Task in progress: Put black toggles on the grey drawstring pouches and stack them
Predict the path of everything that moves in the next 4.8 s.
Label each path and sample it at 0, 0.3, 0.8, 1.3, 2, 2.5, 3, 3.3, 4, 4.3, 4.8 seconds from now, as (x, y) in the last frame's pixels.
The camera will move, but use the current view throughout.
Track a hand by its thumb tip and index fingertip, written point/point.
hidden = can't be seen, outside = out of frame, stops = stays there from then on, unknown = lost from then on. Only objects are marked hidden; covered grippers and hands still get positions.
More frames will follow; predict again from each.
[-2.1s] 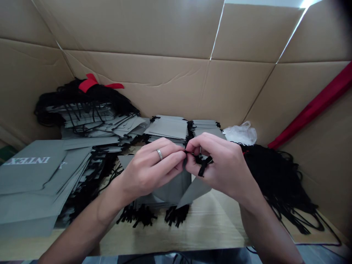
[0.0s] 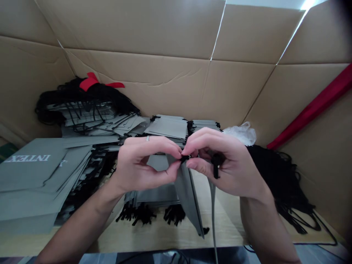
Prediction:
grey INTEX drawstring pouch: (189, 194) (184, 180) (175, 186) (177, 192) (175, 177) (163, 188) (187, 198) (187, 210) (170, 206) (164, 203) (172, 200)
grey INTEX drawstring pouch: (213, 209) (207, 205) (197, 188) (196, 202) (199, 193) (190, 192) (203, 168) (205, 174) (209, 187) (206, 196) (202, 206)
left hand: (179, 160)/(183, 161) (183, 160)/(184, 161) (182, 163)/(185, 163) (181, 159)/(186, 161) (182, 151)/(182, 150) (183, 149)/(177, 158) (161, 139)/(168, 139) (191, 159)/(191, 162) (181, 153)/(181, 159) (177, 153)/(174, 163) (177, 157)/(176, 170)
right hand: (185, 165)/(184, 158) (192, 154)/(189, 155) (197, 156)/(192, 166) (193, 155)/(191, 158) (193, 152)/(192, 147) (179, 149)/(180, 148) (194, 146)/(195, 151) (189, 148)/(190, 154) (189, 150)/(191, 150) (190, 153)/(194, 154) (184, 164)/(186, 158)

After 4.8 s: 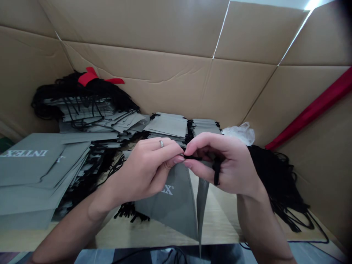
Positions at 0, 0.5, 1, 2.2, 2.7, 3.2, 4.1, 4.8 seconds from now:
grey INTEX drawstring pouch: (172, 198) (158, 197) (179, 187) (179, 213) (194, 218) (192, 202) (192, 217) (184, 215)
grey INTEX drawstring pouch: (202, 204) (212, 206) (218, 213) (202, 188) hidden hidden (204, 179) (212, 186)
left hand: (177, 155)/(176, 169) (163, 149)/(170, 155) (179, 159)/(181, 161) (177, 166)/(177, 165) (174, 171)/(180, 172) (177, 156)/(177, 169) (189, 160)/(188, 165) (193, 150)/(187, 150)
right hand: (184, 162)/(187, 157) (203, 166)/(211, 142) (181, 166)/(187, 160) (180, 167)/(178, 161) (180, 168)/(178, 170) (186, 155)/(177, 160) (187, 154)/(188, 150) (202, 147)/(204, 148)

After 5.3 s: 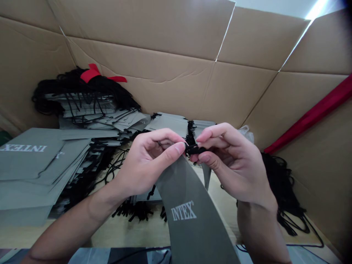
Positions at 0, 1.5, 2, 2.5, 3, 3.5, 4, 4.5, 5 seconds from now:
grey INTEX drawstring pouch: (190, 216) (194, 204) (194, 209) (205, 206) (200, 205) (191, 202) (190, 202) (198, 210) (184, 207)
grey INTEX drawstring pouch: (206, 175) (211, 190) (211, 206) (215, 205) (209, 199) (207, 194) (202, 197) (206, 206) (212, 187)
left hand: (195, 150)/(192, 150) (188, 153)/(199, 150) (184, 159)/(193, 160) (185, 164)/(191, 167) (186, 159)/(190, 163) (184, 164)/(189, 162) (185, 162)/(185, 161) (180, 158)/(183, 159) (192, 154)/(193, 157)
right hand: (196, 156)/(199, 141) (199, 151)/(198, 153) (200, 156)/(198, 158) (198, 160)/(197, 165) (194, 157)/(196, 158) (197, 154)/(195, 160) (196, 153)/(193, 158) (195, 158)/(194, 158) (197, 153)/(201, 143)

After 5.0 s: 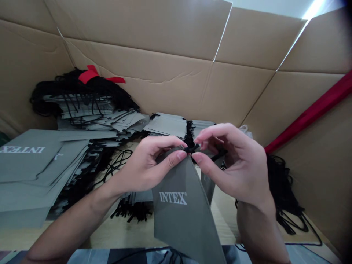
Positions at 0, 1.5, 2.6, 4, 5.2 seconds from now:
grey INTEX drawstring pouch: (180, 207) (165, 205) (161, 225) (190, 207) (195, 214)
grey INTEX drawstring pouch: (208, 187) (202, 208) (211, 219) (205, 183) (203, 185)
left hand: (189, 154)/(190, 156) (186, 165)/(183, 171) (189, 173)/(164, 193) (196, 163)/(190, 153) (189, 169)/(190, 168)
right hand: (195, 153)/(198, 143) (180, 176)/(184, 165) (187, 190)/(194, 171) (186, 159)/(192, 157) (192, 154)/(192, 165)

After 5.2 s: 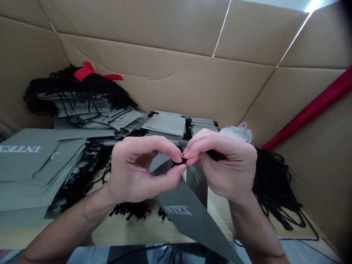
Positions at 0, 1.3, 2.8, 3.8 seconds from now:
grey INTEX drawstring pouch: (190, 213) (182, 219) (185, 219) (185, 218)
grey INTEX drawstring pouch: (198, 183) (215, 205) (210, 186) (204, 180)
left hand: (185, 167)/(185, 166) (195, 161)/(194, 151) (188, 154)/(179, 142) (187, 154)/(185, 142)
right hand: (188, 151)/(187, 163) (210, 148)/(227, 137) (190, 153)/(197, 142) (195, 144)/(196, 142)

